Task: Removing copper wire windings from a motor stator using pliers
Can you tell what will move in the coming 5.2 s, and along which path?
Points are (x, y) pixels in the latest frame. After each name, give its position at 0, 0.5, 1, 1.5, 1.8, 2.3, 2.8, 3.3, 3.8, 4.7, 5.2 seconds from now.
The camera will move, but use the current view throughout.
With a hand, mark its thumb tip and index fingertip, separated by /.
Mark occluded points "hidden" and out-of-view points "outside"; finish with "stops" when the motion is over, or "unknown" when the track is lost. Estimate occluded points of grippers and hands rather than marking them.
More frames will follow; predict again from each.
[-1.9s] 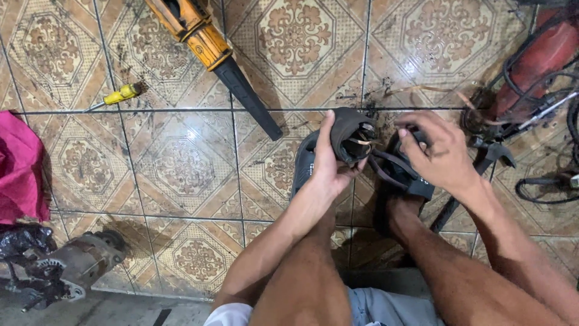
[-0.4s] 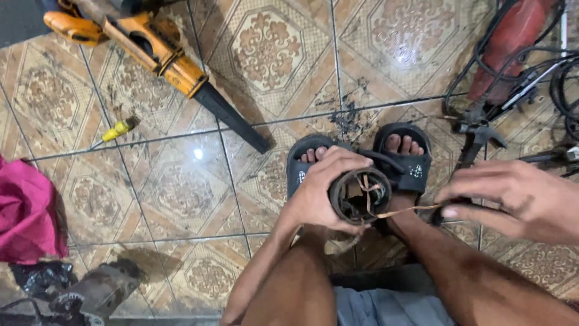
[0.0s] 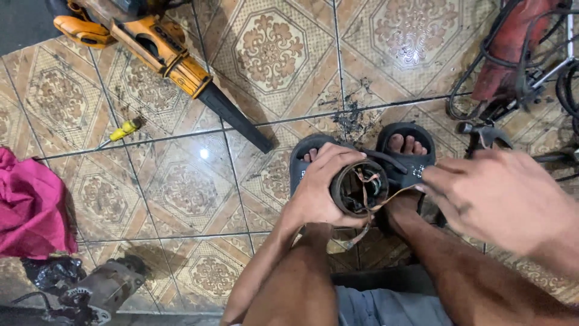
dark cylindrical motor stator: (359, 188) (361, 185) (355, 176) (326, 142) (329, 138) (331, 136) (336, 134) (334, 130) (336, 130) (328, 130) (327, 129)
dark-handled cutting pliers: (382, 158) (382, 158) (382, 158) (371, 161) (368, 154) (381, 133) (386, 129) (386, 129) (380, 126) (374, 156) (369, 154)
long flat copper wire: (398, 194) (387, 198) (386, 146) (413, 59) (413, 59) (413, 59) (413, 59) (430, 67) (415, 24) stops
left hand: (367, 213)/(363, 157) (367, 213)/(364, 155) (359, 207)/(360, 155) (302, 120)/(325, 129) (302, 119)/(326, 126) (305, 115)/(332, 127) (306, 116)/(336, 124) (305, 113)/(336, 125) (309, 113)/(333, 121) (311, 133)/(320, 122) (314, 134)/(321, 123)
right hand: (443, 192)/(452, 188) (407, 195)/(417, 182) (412, 136)/(435, 134) (386, 172)/(385, 147) (371, 174)/(375, 138) (379, 152)/(386, 131) (344, 170)/(339, 162) (369, 161)/(364, 145) (383, 148)/(404, 121) (374, 169)/(384, 164) (364, 157)/(369, 162)

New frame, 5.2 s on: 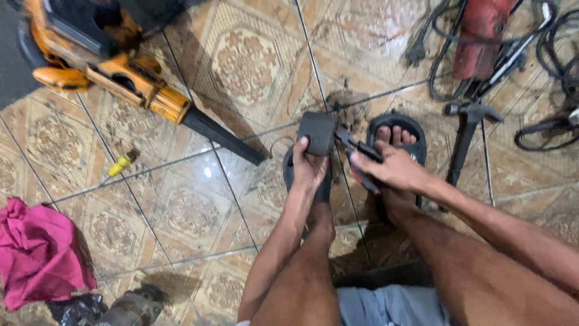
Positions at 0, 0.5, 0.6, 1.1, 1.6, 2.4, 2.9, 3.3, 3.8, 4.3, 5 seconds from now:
dark cylindrical motor stator: (317, 134) (315, 132) (315, 133) (313, 136) (318, 137) (310, 137) (304, 136) (311, 137) stops
dark-handled cutting pliers: (358, 154) (354, 146) (353, 147) (354, 149) (355, 150) (351, 155) (346, 146) (354, 154) (353, 155) (349, 156) (349, 160)
left hand: (304, 141)/(311, 129) (302, 140)/(309, 128) (303, 140)/(310, 127) (302, 147)/(307, 132) (307, 145)/(311, 129) (296, 146)/(306, 132) (289, 143)/(301, 130) (294, 141)/(306, 132) stops
right hand: (355, 157)/(362, 161) (353, 169)/(376, 148) (355, 168)/(372, 155) (350, 171)/(378, 157) (350, 172)/(370, 160) (346, 178)/(366, 167) (340, 168)/(357, 150) (370, 160)/(363, 155) (355, 166)/(370, 165) (341, 181)/(365, 172) (344, 173)/(351, 178)

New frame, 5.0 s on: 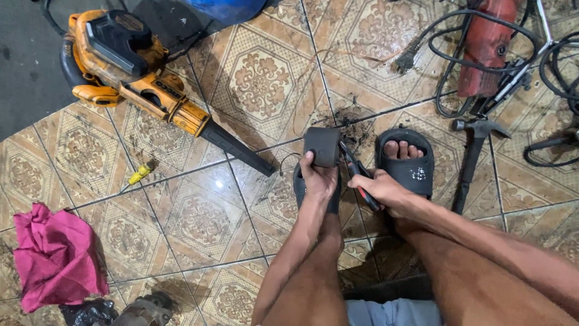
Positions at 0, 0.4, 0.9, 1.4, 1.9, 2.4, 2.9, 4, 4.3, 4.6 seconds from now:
dark cylindrical motor stator: (321, 147) (299, 149) (311, 152) (313, 152) (310, 152) (309, 148) (310, 156) (314, 154) stops
dark-handled cutting pliers: (356, 170) (394, 166) (355, 177) (347, 174) (349, 168) (345, 172) (396, 128) (352, 173) (352, 170) (353, 165)
left hand: (309, 154)/(317, 142) (282, 155)/(299, 143) (294, 157)/(306, 147) (297, 157)/(308, 145) (295, 155)/(307, 146) (294, 150)/(305, 139) (288, 155)/(304, 146) (299, 157)/(309, 147) stops
right hand: (352, 184)/(359, 189) (386, 163)/(387, 172) (364, 185)/(362, 184) (345, 171)/(358, 185) (390, 193)/(395, 188) (339, 189)/(347, 191) (380, 146)/(394, 159) (352, 195)/(368, 192) (386, 225)/(392, 205) (350, 189)/(373, 173)

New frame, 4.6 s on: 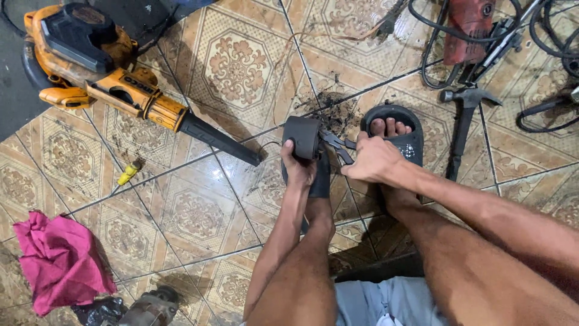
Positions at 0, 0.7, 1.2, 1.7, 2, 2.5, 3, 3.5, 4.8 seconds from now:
dark cylindrical motor stator: (301, 138) (301, 137) (309, 136) (299, 139) (328, 129) (334, 129) (336, 125) (334, 130) (339, 130)
dark-handled cutting pliers: (341, 147) (337, 153) (339, 163) (392, 150) (402, 102) (378, 98) stops
long flat copper wire: (312, 34) (312, 34) (321, 71) (329, 101) (333, 116) (336, 119) (354, 105) (315, 79) (354, 74)
left hand: (285, 142)/(300, 130) (284, 139)/(298, 129) (290, 138)/(298, 127) (312, 160)/(289, 119) (337, 157)/(324, 107) (343, 159)/(330, 101) (348, 149)/(330, 103) (348, 153)/(330, 104) (351, 156)/(334, 109)
right hand: (340, 172)/(364, 153) (336, 180)/(352, 162) (338, 183)/(345, 182) (400, 159)/(429, 149) (413, 92)/(427, 90) (353, 162)/(353, 130) (359, 132)/(362, 144) (328, 104)/(331, 108) (357, 114)/(361, 117)

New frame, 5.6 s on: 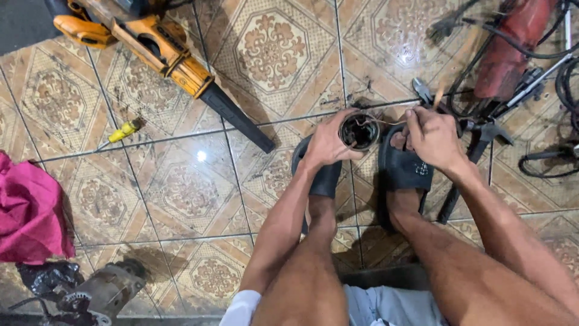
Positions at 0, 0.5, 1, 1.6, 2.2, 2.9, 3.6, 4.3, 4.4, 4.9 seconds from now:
dark cylindrical motor stator: (359, 131) (357, 133) (356, 129) (353, 123) (349, 130) (343, 126) (341, 150) (346, 156) (344, 150) (345, 156)
long flat copper wire: (438, 98) (413, 80) (422, 108) (385, 88) hidden hidden (368, 74) (416, 76) (413, 82) (390, 100)
left hand: (366, 155)/(357, 111) (368, 152)/(357, 111) (369, 147)/(356, 109) (367, 143)/(353, 105) (334, 117)/(348, 120) (326, 106)/(347, 116) (352, 177)/(342, 127) (364, 184)/(343, 128) (363, 180)/(337, 125) (361, 182)/(343, 129)
right hand: (409, 113)/(411, 128) (387, 141)/(389, 131) (380, 152)/(383, 153) (371, 140)/(376, 141) (434, 134)/(438, 108) (428, 120)/(443, 100) (382, 137)/(354, 134) (394, 162)/(379, 151) (384, 172)/(370, 157) (379, 171)/(365, 153)

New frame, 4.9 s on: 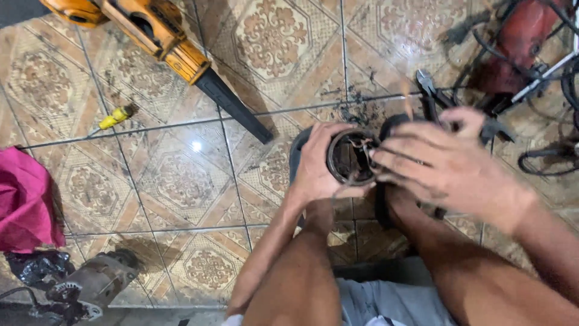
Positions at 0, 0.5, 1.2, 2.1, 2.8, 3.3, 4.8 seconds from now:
dark cylindrical motor stator: (354, 157) (351, 149) (339, 164) (272, 167) (282, 167) (299, 160) (336, 174)
long flat copper wire: (407, 100) (387, 81) (379, 152) (370, 101) (346, 128) (353, 107) (368, 132)
left hand: (369, 185)/(353, 128) (368, 176)/(346, 125) (365, 187)/(332, 138) (303, 172)/(249, 145) (314, 186)/(272, 141) (326, 170)/(287, 143) (359, 197)/(321, 145)
right hand: (390, 175)/(376, 155) (383, 167)/(363, 157) (417, 149)/(426, 128) (463, 69)/(455, 36) (437, 123)/(439, 99) unknown

